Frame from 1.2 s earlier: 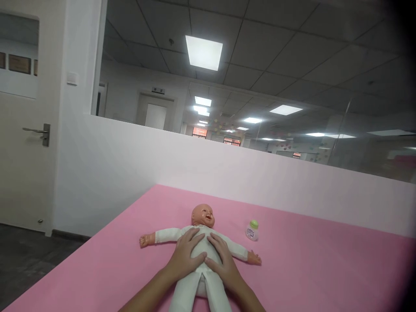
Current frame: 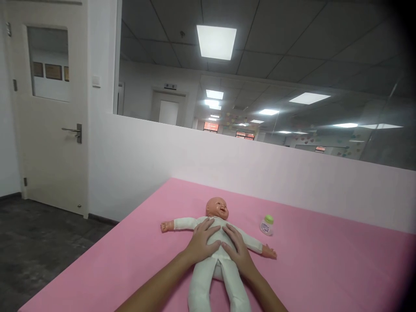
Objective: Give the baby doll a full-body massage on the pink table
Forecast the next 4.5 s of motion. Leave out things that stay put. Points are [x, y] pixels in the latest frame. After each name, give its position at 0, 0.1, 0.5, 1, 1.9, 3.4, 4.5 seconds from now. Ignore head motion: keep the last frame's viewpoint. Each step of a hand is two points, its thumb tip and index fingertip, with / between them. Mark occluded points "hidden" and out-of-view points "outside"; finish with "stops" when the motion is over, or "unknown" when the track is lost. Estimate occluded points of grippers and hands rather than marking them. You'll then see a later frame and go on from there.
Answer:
left hand: [220, 243]/[222, 227] [221, 243]/[222, 227] [221, 243]/[223, 228] [224, 242]/[225, 229] [222, 237]/[225, 226] [221, 235]/[225, 226] [220, 234]/[223, 232]

